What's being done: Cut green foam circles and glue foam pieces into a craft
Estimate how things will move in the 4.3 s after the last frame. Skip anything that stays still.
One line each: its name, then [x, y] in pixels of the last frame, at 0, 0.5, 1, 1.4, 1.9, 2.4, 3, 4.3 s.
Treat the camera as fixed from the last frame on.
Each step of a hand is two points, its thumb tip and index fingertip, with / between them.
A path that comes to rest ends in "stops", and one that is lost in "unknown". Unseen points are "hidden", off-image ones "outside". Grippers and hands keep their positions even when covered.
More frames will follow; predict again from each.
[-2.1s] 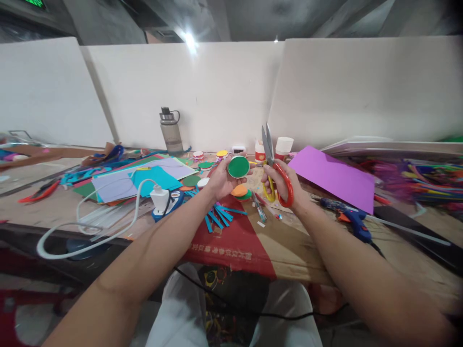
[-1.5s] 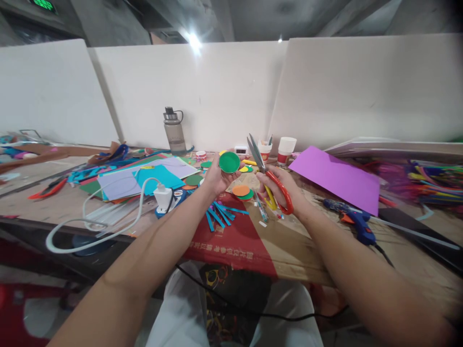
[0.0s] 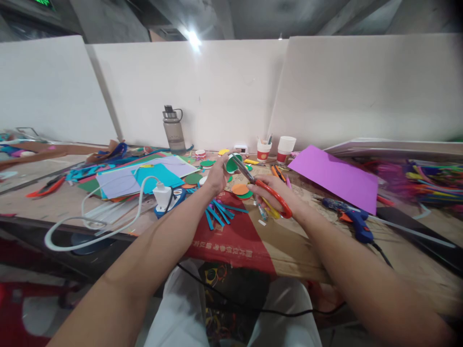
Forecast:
paper cup base with green foam circle: [233, 163] [233, 164] [232, 163] [224, 160] [228, 161] stops
left hand: [231, 156]/[241, 150] [231, 155]/[241, 150] [229, 154]/[239, 149] [217, 151]/[229, 146] [220, 147]/[233, 148] [217, 150]/[229, 150] [220, 151]/[229, 150] [224, 146]/[236, 149]

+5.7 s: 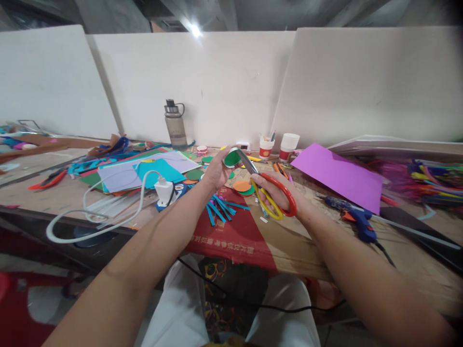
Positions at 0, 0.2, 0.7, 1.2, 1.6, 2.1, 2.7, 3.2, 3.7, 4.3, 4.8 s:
paper cup base with green foam circle: [231, 157] [232, 157] [233, 158] [234, 160] [233, 160] [230, 160] [233, 166] [230, 164] [231, 165] [231, 166] [242, 171]
scissors with red and yellow handles: [262, 179] [262, 179] [263, 179] [267, 175] [265, 166] [255, 155] [262, 162] [271, 175] [267, 170] [263, 165] [263, 165]
silver and blue utility knife: [263, 209] [263, 209] [263, 209] [263, 209] [263, 209] [263, 209] [263, 209] [263, 209] [263, 209] [254, 207] [275, 175]
left hand: [231, 146]/[240, 147] [231, 146]/[240, 148] [231, 146]/[241, 148] [230, 151]/[243, 150] [230, 149]/[243, 150] [223, 146]/[239, 149] [226, 153]/[242, 156] [223, 151]/[239, 152] [222, 153]/[239, 155] [223, 154]/[239, 156] [234, 157]/[248, 161]
right hand: [253, 178]/[260, 189] [252, 178]/[260, 190] [248, 178]/[257, 187] [257, 167]/[263, 179] [259, 166]/[258, 177] [253, 172]/[258, 184] [258, 180]/[262, 185] [270, 186]/[278, 186] [273, 182]/[273, 183] [261, 198]/[255, 201] [265, 172]/[264, 170]

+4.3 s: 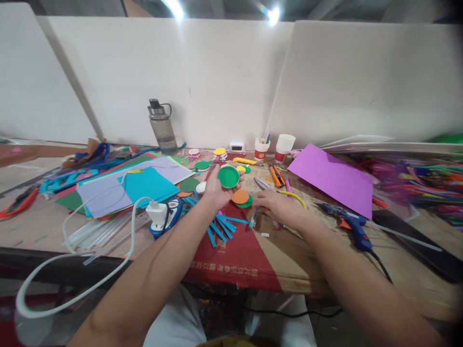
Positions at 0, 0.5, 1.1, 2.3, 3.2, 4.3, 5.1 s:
paper cup base with green foam circle: [229, 177] [240, 182] [245, 185] [241, 183] [246, 184] [248, 186] [250, 188]
silver and blue utility knife: [254, 218] [277, 191] [271, 191] [278, 183] stops
left hand: [219, 164]/[236, 167] [231, 168]/[246, 171] [237, 170]/[251, 171] [233, 168]/[251, 172] [240, 168]/[250, 174] [244, 167]/[256, 179] [245, 169]/[257, 179]
right hand: [261, 209]/[255, 213] [266, 189]/[265, 187] [261, 190]/[257, 185] [266, 181]/[264, 187] [260, 186]/[261, 189] [259, 187]/[261, 188] [263, 183]/[265, 184]

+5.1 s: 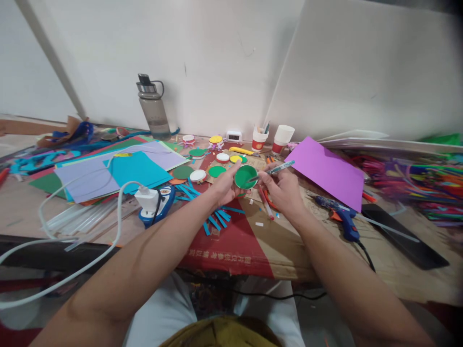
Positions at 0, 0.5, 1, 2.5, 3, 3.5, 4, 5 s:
paper cup base with green foam circle: [246, 177] [240, 172] [241, 172] [230, 167] stops
silver and blue utility knife: [276, 170] [285, 171] [281, 175] [252, 220] [252, 220] [252, 220] [252, 220] hidden
left hand: [241, 157]/[253, 169] [235, 154]/[249, 161] [235, 156]/[250, 162] [222, 153]/[237, 158] stops

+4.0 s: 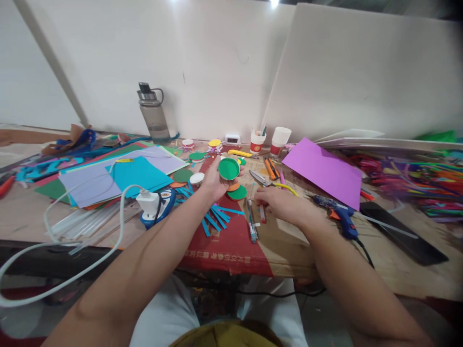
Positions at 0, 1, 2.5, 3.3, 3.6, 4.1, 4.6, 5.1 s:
paper cup base with green foam circle: [229, 170] [229, 169] [243, 177] stops
silver and blue utility knife: [252, 222] hidden [270, 179] [271, 181] [272, 182] [272, 182] [271, 184] [271, 187]
left hand: [220, 156]/[237, 161] [219, 156]/[236, 161] [237, 160]/[246, 167] [240, 162]/[249, 167] [240, 161]/[250, 167] [240, 161]/[251, 166] [239, 163]/[249, 167] [238, 162]/[246, 168]

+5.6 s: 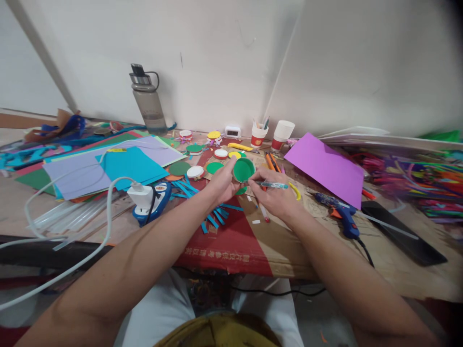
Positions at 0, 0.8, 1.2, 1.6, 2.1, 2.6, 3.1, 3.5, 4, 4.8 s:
paper cup base with green foam circle: [243, 171] [238, 167] [229, 164] [229, 163] [226, 160] [225, 160] [225, 160] [225, 160] [223, 154] [224, 155]
scissors with red and yellow handles: hidden [273, 190] [273, 190] [273, 190] [273, 190] [273, 190] [271, 188] [271, 185] [269, 185] [270, 209]
silver and blue utility knife: [271, 185] [302, 179] [290, 182] [283, 181] [252, 222] stops
left hand: [238, 153]/[245, 161] [229, 153]/[246, 157] [220, 147]/[239, 149] [219, 148]/[236, 146] [216, 147]/[232, 147] [218, 148]/[234, 149] [215, 143]/[232, 148] [217, 144]/[232, 148] [217, 142]/[229, 139] [219, 140]/[232, 138]
right hand: [250, 181]/[252, 188] [271, 168]/[270, 175] [264, 172]/[262, 174] [262, 172]/[257, 171] [247, 206]/[240, 211] [252, 195]/[256, 192] [267, 190]/[270, 184] [270, 188]/[270, 176] [259, 189]/[251, 166] [249, 193]/[259, 199]

